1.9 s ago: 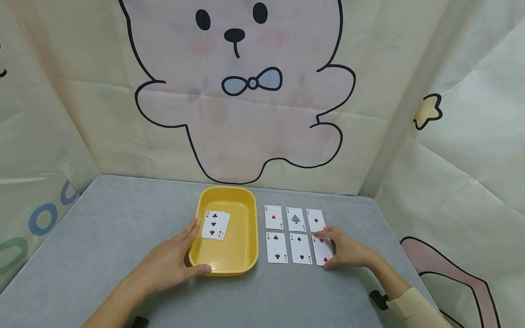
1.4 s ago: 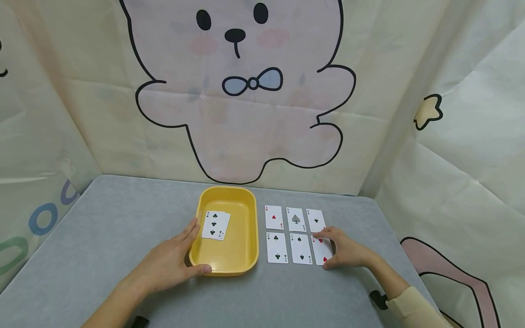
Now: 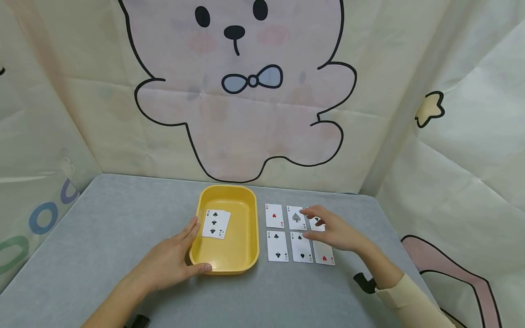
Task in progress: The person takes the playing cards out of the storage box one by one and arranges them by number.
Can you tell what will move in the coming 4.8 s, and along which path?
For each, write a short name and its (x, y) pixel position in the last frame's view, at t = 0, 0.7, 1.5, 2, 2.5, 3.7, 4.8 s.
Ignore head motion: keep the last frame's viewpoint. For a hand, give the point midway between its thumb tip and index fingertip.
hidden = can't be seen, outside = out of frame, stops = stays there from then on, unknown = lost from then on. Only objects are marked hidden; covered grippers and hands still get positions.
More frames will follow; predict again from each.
right hand: (306, 225) (281, 217) (249, 213) (231, 217) (219, 217) (214, 224) (212, 226)

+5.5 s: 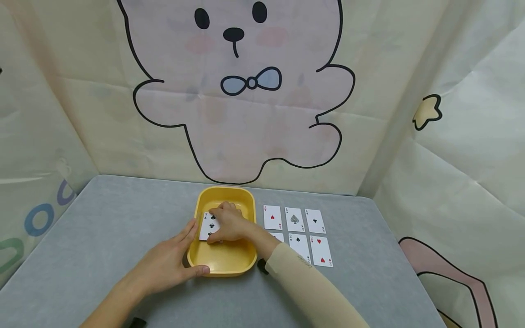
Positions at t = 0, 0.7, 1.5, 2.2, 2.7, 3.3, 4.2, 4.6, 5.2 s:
three of clubs playing card: (211, 226) (215, 221) (225, 223) (240, 232) (256, 241) (272, 255) (279, 281) stops
right hand: (210, 227) (212, 220) (223, 224) (238, 233) (253, 242) (270, 257) (278, 284) stops

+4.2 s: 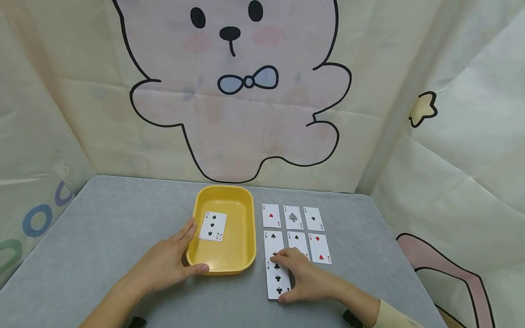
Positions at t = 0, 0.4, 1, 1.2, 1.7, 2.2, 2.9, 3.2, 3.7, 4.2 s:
right hand: (277, 282) (277, 285) (278, 285) (280, 278) (275, 250) (255, 229) (228, 209) (218, 207) (211, 213) (209, 221)

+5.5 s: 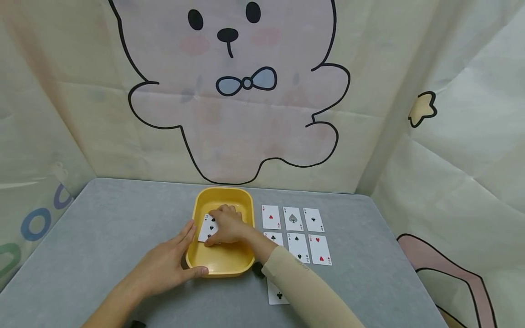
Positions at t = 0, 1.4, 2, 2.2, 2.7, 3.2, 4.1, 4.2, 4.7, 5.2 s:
three of spades playing card: (210, 228) (224, 224) (239, 226) (246, 228) (262, 237) (277, 248) (297, 275) (301, 278) (307, 284) (308, 285)
right hand: (209, 230) (221, 224) (237, 227) (243, 230) (259, 239) (275, 250) (296, 277) (298, 281) (305, 288) (305, 289)

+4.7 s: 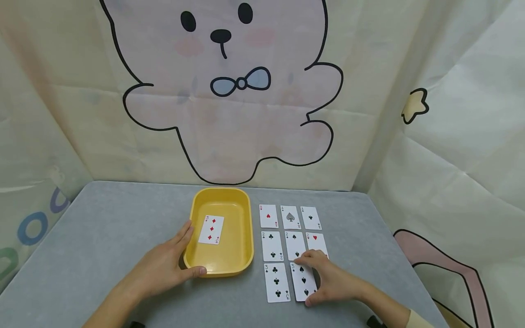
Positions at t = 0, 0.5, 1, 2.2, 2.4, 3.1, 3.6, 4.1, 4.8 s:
three of spades playing card: (304, 281) (303, 281) (294, 275) stops
right hand: (303, 286) (303, 287) (303, 277) (269, 234) (263, 230) (240, 218) (217, 218) (206, 225) (208, 231)

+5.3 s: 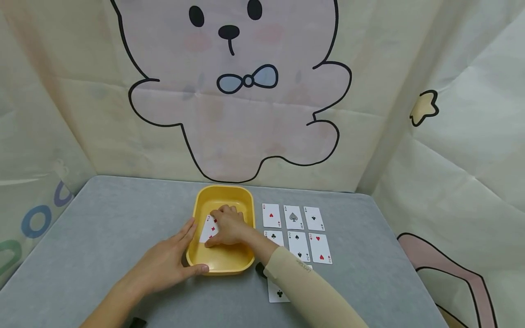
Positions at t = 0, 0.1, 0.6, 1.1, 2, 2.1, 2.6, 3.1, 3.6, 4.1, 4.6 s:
three of diamonds playing card: (212, 229) (212, 229) (212, 231) (211, 230) (211, 233) (211, 233) (209, 231) (214, 229) (222, 231) (231, 234) (239, 237)
right hand: (210, 230) (210, 230) (210, 231) (211, 231) (207, 234) (207, 235) (205, 232) (209, 230) (217, 232) (225, 235) (233, 239)

